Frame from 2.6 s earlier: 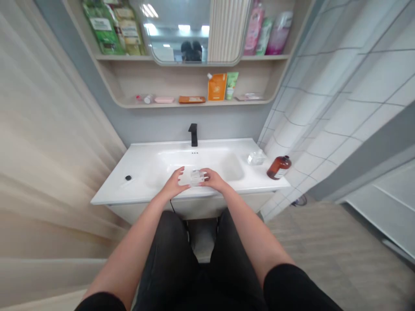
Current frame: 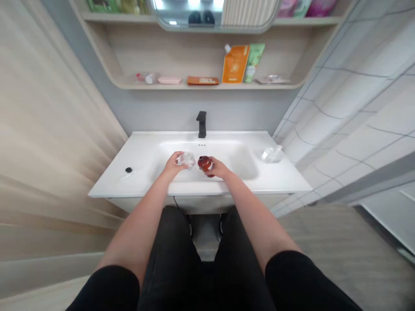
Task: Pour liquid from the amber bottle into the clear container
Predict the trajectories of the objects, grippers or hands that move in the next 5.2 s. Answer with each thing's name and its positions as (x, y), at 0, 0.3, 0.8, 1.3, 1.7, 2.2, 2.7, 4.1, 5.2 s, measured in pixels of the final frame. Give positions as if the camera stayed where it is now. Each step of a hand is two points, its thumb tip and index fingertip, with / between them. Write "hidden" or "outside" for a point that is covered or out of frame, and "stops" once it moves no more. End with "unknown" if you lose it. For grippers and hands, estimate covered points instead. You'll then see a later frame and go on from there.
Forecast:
left hand: (190, 167)/(184, 155) (191, 169)/(186, 156) (192, 171)/(189, 156) (192, 170)/(186, 155) (191, 170)/(186, 155) (191, 170)/(187, 154) (191, 170)/(187, 153) (192, 167)/(189, 150) (192, 165)/(190, 148)

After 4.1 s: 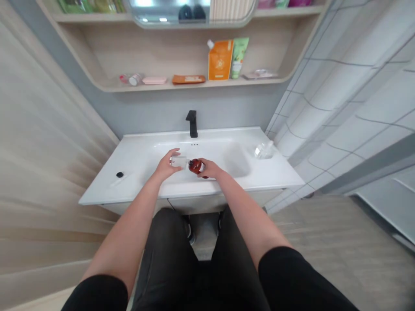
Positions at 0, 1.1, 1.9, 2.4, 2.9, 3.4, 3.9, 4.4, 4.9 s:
amber bottle with white label: (198, 167) (197, 167) (197, 165) (197, 164) (198, 162) (198, 161) (200, 159) stops
clear square dispenser bottle: (178, 162) (178, 159) (180, 156) (181, 152) (185, 150) (187, 147) (190, 144) (193, 142) (196, 141)
left hand: (183, 168)/(179, 150) (182, 166)/(180, 149) (183, 163)/(183, 145) (183, 160)/(185, 141) (185, 158)/(190, 139) (186, 156)/(193, 136) (188, 153)/(197, 134) (191, 151)/(201, 134) (193, 149)/(205, 133)
right hand: (199, 176)/(195, 162) (198, 176)/(195, 161) (198, 174)/(195, 159) (198, 173)/(195, 157) (198, 172)/(196, 155) (197, 170)/(197, 154) (197, 168)/(199, 151) stops

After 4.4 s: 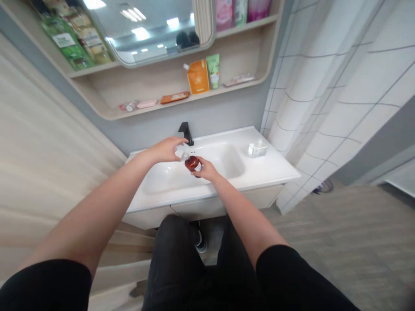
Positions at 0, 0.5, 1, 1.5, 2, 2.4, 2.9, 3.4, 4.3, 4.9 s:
amber bottle with white label: (193, 165) (193, 164) (194, 164) (194, 164) (194, 165) (194, 165) (194, 164) (194, 166) (258, 161) (259, 160)
clear square dispenser bottle: (182, 151) (185, 150) (186, 148) (188, 148) (189, 147) (189, 147) (182, 150) (169, 169) (168, 175) (172, 172)
left hand: (181, 159)/(189, 143) (182, 157)/(192, 142) (183, 156)/(194, 142) (184, 156)/(196, 141) (184, 155)/(197, 141) (184, 156)/(198, 141) (183, 159)/(187, 140) (176, 174)/(167, 164) (173, 179)/(165, 171) (175, 178)/(169, 169)
right hand: (191, 174)/(192, 157) (191, 173)/(193, 156) (191, 173)/(193, 156) (191, 173)/(193, 156) (191, 173)/(193, 156) (191, 173)/(193, 156) (191, 173)/(193, 157) (191, 172)/(194, 159) (252, 165)/(263, 153) (233, 172)/(236, 169)

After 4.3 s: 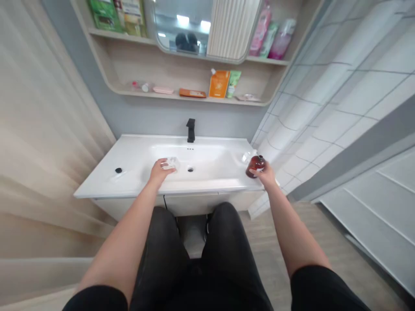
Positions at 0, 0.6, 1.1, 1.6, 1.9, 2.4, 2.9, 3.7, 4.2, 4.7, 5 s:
clear square dispenser bottle: (171, 165) (176, 163) (180, 166) (196, 167) stops
white pump head with tube: (115, 176) (115, 176) (115, 176) (115, 176) (113, 176) (174, 164) (175, 163) (187, 169) stops
left hand: (176, 170)/(167, 161) (178, 168)/(172, 159) (181, 174)/(177, 162) (151, 166)/(152, 162) (118, 179)/(113, 174) (180, 164)/(178, 164) (180, 162)/(179, 164) (187, 173)/(192, 165) (188, 171)/(190, 167) (189, 172)/(190, 163) (189, 172)/(192, 166)
right hand: (250, 169)/(257, 162) (237, 172)/(238, 170) (180, 173)/(185, 160) (195, 170)/(198, 164) (193, 173)/(196, 167) (193, 176)/(195, 164) (193, 176)/(195, 163) stops

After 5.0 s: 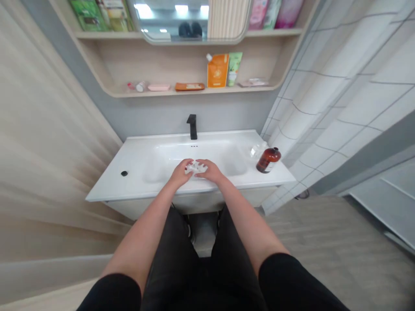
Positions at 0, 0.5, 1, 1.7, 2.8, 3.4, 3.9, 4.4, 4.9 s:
clear square dispenser bottle: (200, 168) (200, 169) (201, 168) (194, 165) (128, 152) stops
white pump head with tube: (190, 167) (189, 169) (189, 168) (186, 163) (120, 146) stops
clear square dispenser bottle: (256, 151) (256, 151) (256, 151) (256, 151) (256, 151) (256, 151) (256, 151) (256, 151) (240, 143)
white pump head with tube: (265, 143) (265, 143) (265, 143) (265, 143) (265, 143) (265, 143) (264, 144) (263, 144) (244, 133)
left hand: (192, 171)/(194, 164) (190, 171)/(193, 166) (193, 168)/(193, 167) (192, 167)/(189, 156) (136, 156)/(121, 150) (161, 159)/(156, 153) (183, 173)/(180, 172) stops
right hand: (194, 176)/(194, 162) (194, 177)/(194, 162) (194, 176)/(195, 162) (195, 172)/(197, 160) (199, 166)/(199, 164) (198, 166)/(198, 166) (227, 141)/(227, 138) (255, 144)/(262, 143) (242, 137)/(243, 134)

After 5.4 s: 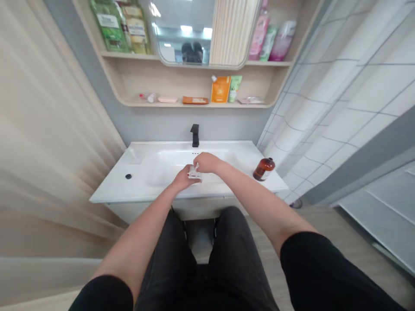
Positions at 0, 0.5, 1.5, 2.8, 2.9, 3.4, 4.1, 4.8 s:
white pump head with tube: (196, 165) (188, 164) (191, 170) (190, 170) (190, 169) (190, 169) (187, 169) (186, 165)
left hand: (200, 181)/(195, 169) (193, 176)/(186, 168) (193, 174)/(193, 170) (196, 178)/(190, 170) (196, 178)/(190, 170) (196, 178)/(190, 170) (193, 172)/(193, 165) (190, 166)/(190, 159)
right hand: (198, 171)/(194, 169) (196, 173)/(196, 173) (187, 186)/(192, 175) stops

